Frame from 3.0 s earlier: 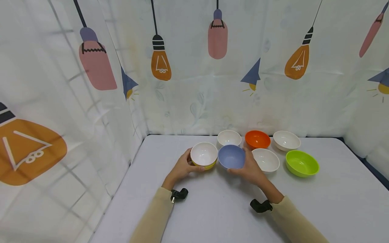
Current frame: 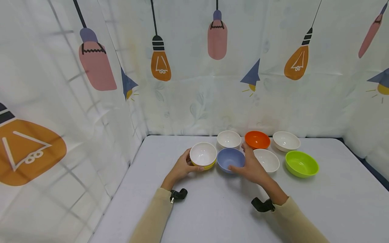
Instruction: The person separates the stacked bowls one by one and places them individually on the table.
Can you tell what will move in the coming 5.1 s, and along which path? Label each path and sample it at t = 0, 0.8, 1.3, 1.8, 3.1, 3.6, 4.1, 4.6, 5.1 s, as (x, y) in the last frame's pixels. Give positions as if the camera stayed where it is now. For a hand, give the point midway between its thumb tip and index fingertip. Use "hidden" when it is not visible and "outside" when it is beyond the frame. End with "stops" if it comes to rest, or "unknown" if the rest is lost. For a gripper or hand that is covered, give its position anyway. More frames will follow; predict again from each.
white bowl: (203, 155) (203, 155) (203, 155) (203, 155) (207, 149) (207, 151) (204, 156) (202, 161) (200, 163)
yellow bowl: (203, 161) (203, 162) (203, 161) (202, 161) (197, 157) (195, 152) (196, 144) (196, 140) (198, 139)
left hand: (195, 159) (194, 159) (194, 159) (194, 159) (190, 156) (187, 153) (185, 146) (186, 141) (186, 141)
right hand: (230, 155) (205, 156) (200, 155) (200, 155) (201, 150) (204, 153) (201, 158) (197, 164) (197, 164)

